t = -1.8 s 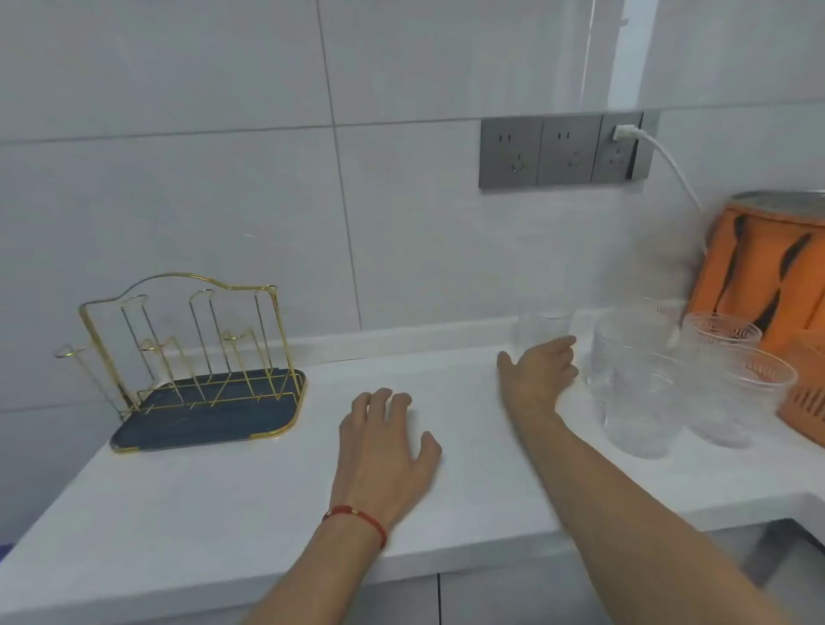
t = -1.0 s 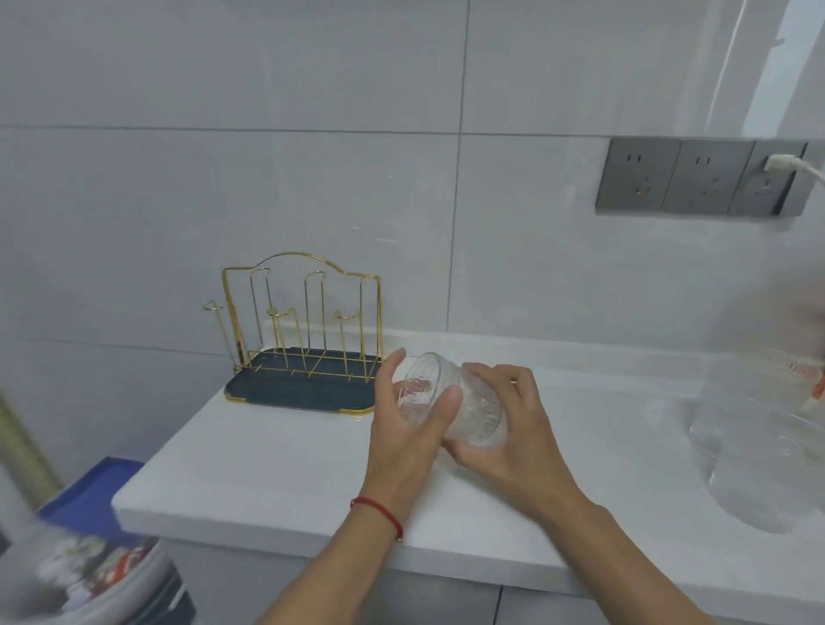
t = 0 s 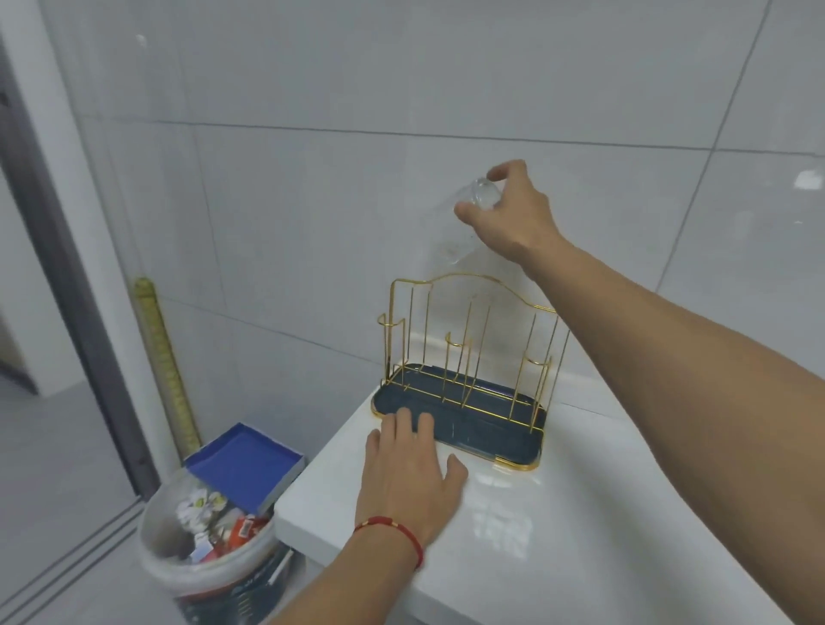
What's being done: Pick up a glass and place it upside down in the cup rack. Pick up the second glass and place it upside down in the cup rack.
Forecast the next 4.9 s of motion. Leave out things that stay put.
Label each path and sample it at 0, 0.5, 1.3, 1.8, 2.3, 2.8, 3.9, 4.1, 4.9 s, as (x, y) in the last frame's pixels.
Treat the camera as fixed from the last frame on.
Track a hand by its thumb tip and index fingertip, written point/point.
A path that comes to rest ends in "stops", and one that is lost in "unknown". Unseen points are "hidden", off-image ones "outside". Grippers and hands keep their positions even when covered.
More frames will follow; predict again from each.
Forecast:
clear ribbed glass: (464, 222) (425, 302) (420, 313) stops
clear ribbed glass: outside outside outside outside outside outside (516, 248) (486, 287) (481, 326)
left hand: (449, 452)/(428, 429) (448, 456)/(426, 424) (449, 452)/(429, 438) (570, 497)/(561, 489) outside outside (496, 474)/(478, 445) (496, 475)/(479, 447) (488, 474)/(477, 444)
right hand: (462, 202)/(489, 176) (406, 291)/(411, 272) (538, 230)/(518, 223) outside outside outside (510, 242)/(531, 211) (484, 285)/(483, 248) (567, 274)/(559, 261)

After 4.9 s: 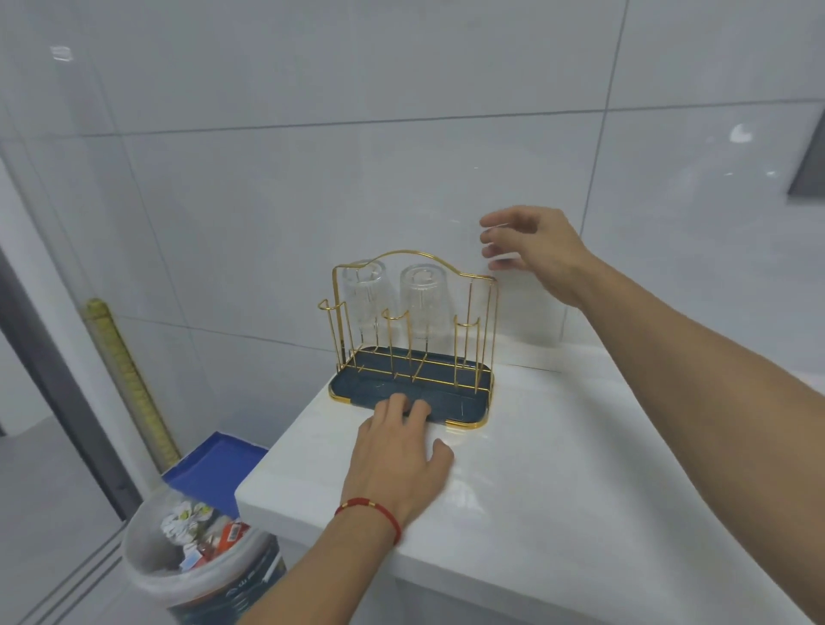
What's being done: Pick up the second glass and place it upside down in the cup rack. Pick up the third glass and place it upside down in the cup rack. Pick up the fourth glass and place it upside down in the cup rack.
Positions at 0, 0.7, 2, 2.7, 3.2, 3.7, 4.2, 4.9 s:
clear ribbed glass: outside outside (714, 460) (580, 234) (491, 273) (475, 303) stops
left hand: (438, 436)/(429, 411) (658, 460)/(659, 459) (725, 432)/(663, 406) (498, 450)/(489, 421) (492, 454)/(484, 427) (491, 451)/(484, 429) (497, 451)/(492, 422) (776, 561)/(775, 513)
right hand: (492, 242)/(485, 231) outside (689, 508)/(731, 406) (575, 248)/(586, 201) (491, 269)/(490, 228) (479, 310)/(468, 266) (610, 401)/(586, 385) outside

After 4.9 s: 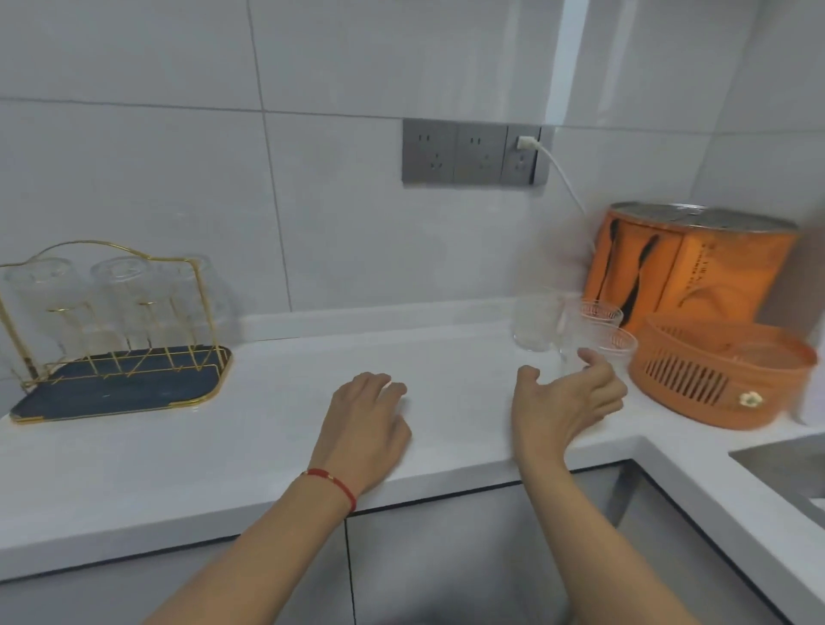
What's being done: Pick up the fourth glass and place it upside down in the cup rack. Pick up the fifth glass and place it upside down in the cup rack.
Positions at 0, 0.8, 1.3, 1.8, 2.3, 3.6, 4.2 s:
clear ribbed glass: (598, 361) (417, 381) (195, 380) outside outside hidden hidden
left hand: (398, 414)/(401, 386) (383, 379)/(380, 360) (154, 360)/(190, 354) (137, 432)/(127, 401) (137, 433)/(129, 402) (407, 389)/(397, 353) (407, 388)/(397, 354)
right hand: (530, 380)/(580, 360) (394, 425)/(421, 350) (222, 369)/(237, 340) outside outside (503, 367)/(528, 340) (497, 333)/(550, 325)

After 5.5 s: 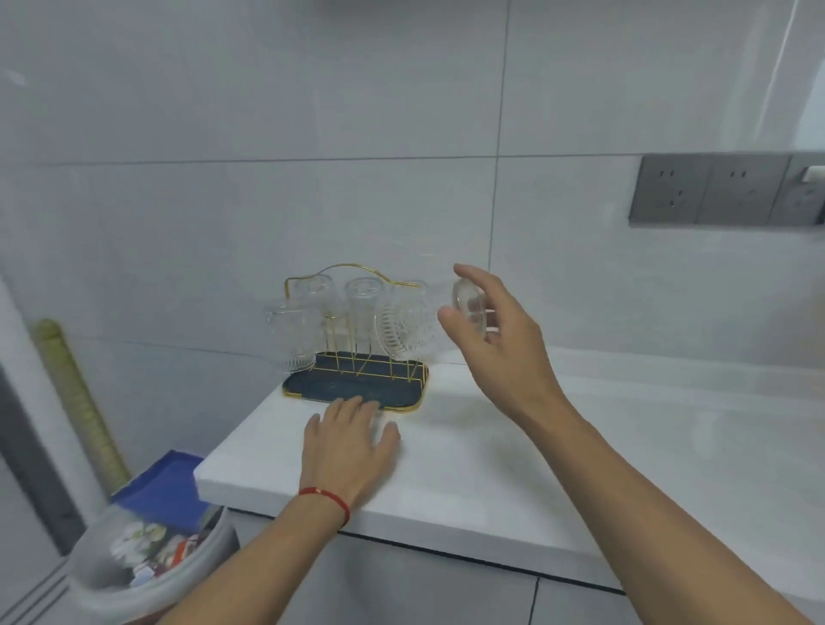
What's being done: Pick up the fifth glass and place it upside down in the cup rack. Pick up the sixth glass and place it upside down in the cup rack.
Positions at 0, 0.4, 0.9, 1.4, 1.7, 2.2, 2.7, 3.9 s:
clear ribbed glass: (425, 320) (336, 303) (337, 345) stops
clear ribbed glass: outside outside outside outside outside outside (663, 417) (397, 323)
left hand: (390, 419)/(378, 403) (400, 435)/(389, 403) (400, 438)/(393, 411) (407, 431)/(396, 402) (568, 439)/(554, 405) (652, 463)/(639, 417) (667, 436)/(613, 387) (425, 438)/(409, 414)
right hand: (444, 308)/(451, 270) (327, 283)/(345, 252) (318, 315)/(336, 305) (485, 387)/(476, 369) (711, 425)/(748, 407) outside (643, 453)/(671, 389) (383, 311)/(388, 273)

